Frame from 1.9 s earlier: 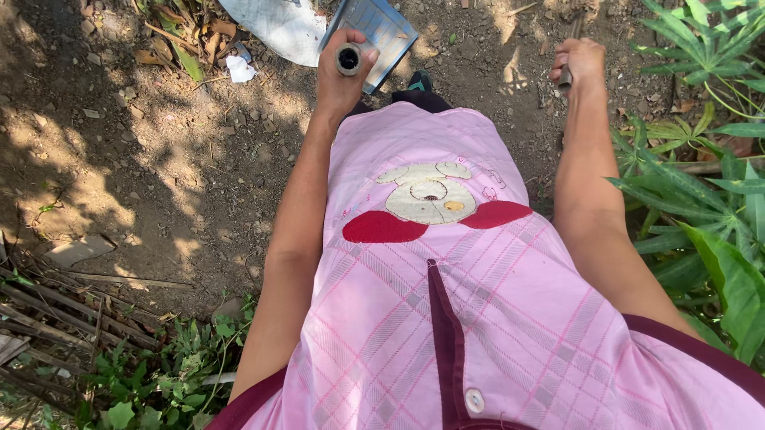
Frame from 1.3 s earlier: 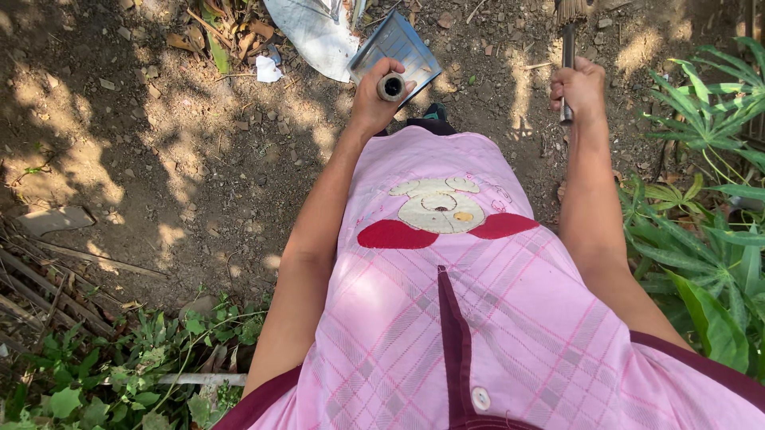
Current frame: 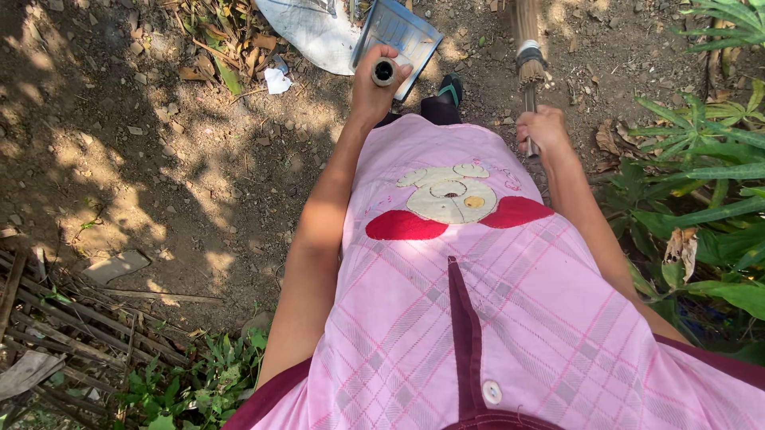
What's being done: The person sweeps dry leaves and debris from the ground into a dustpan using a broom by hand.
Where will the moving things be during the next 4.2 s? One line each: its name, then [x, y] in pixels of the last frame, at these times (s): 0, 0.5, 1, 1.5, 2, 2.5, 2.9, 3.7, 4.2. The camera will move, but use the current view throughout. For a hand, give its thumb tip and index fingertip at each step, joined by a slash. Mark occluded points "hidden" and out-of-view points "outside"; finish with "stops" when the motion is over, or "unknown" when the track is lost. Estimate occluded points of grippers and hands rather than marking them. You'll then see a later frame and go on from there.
blue dustpan with bamboo handle: [403, 39] [389, 48] [375, 47] [360, 65] [343, 73] [347, 76] [331, 85] [308, 98] [278, 146]
stick broom with metal handle: [530, 57] [530, 4] outside outside [485, 16] [429, 42] [466, 60] [423, 80] [399, 69]
left hand: [412, 70]/[396, 61] [406, 77]/[391, 68] [407, 79]/[390, 71] [375, 90]/[357, 81] [369, 92]/[347, 81] [361, 97]/[339, 85] [353, 104]/[331, 94] [332, 118]/[312, 109] [263, 158]/[256, 159]
right hand: [528, 118]/[527, 115] [517, 62]/[515, 64] [486, 74]/[480, 64] [440, 63]/[431, 50] [508, 90]/[507, 83] [487, 118]/[474, 100] [490, 116]/[493, 113] [473, 126]/[473, 119] [482, 153]/[479, 146]

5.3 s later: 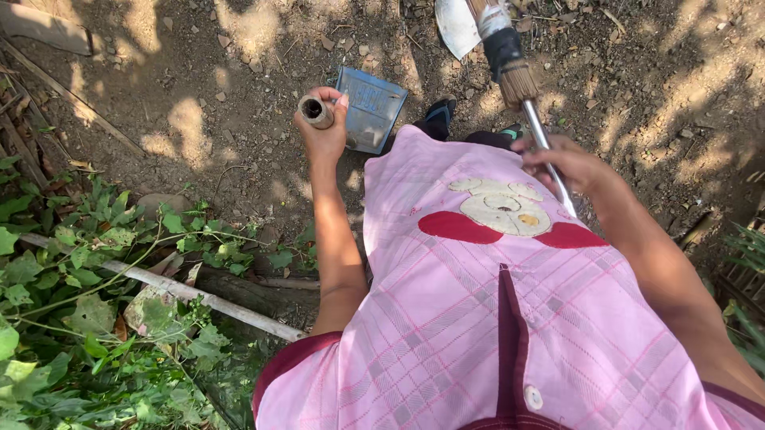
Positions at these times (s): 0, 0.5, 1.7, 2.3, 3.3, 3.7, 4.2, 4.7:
blue dustpan with bamboo handle: [368, 112] [368, 89] [372, 94] [353, 89] [307, 40] outside outside outside
stick broom with metal handle: [506, 53] [417, 54] outside outside outside outside outside outside
left hand: [345, 97]/[339, 99] [339, 96]/[333, 95] [353, 89]/[344, 88] [330, 111]/[322, 108] [276, 67]/[266, 61] [237, 4]/[228, 5] outside outside
right hand: [529, 152]/[524, 147] [466, 107]/[476, 110] [493, 64]/[492, 58] [476, 37]/[482, 37] outside/[410, 3] outside outside outside

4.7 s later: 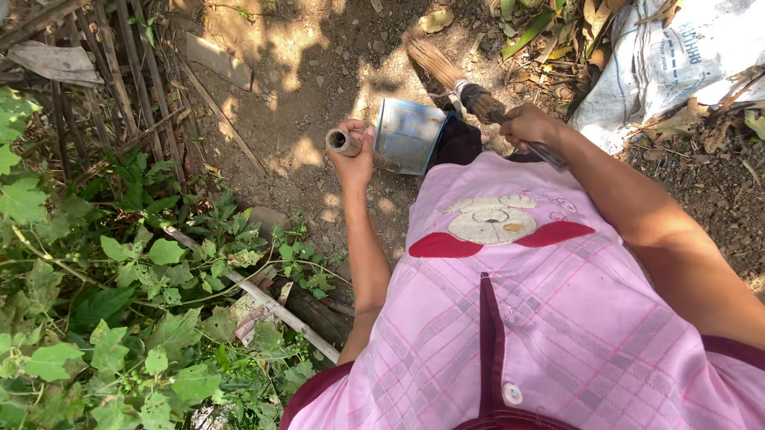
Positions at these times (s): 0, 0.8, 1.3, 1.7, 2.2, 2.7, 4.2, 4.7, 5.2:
blue dustpan with bamboo handle: [406, 139] [357, 81] [353, 49] outside outside outside outside hidden hidden
stick broom with metal handle: [475, 97] [451, 46] [520, 50] outside outside outside outside outside outside
left hand: [371, 128]/[363, 126] [327, 82]/[319, 77] [323, 58]/[315, 51] outside outside outside outside unknown
right hand: [506, 129]/[506, 132] [484, 95]/[478, 92] [525, 112]/[527, 111] [468, 29]/[472, 30] outside/[605, 3] outside outside outside outside

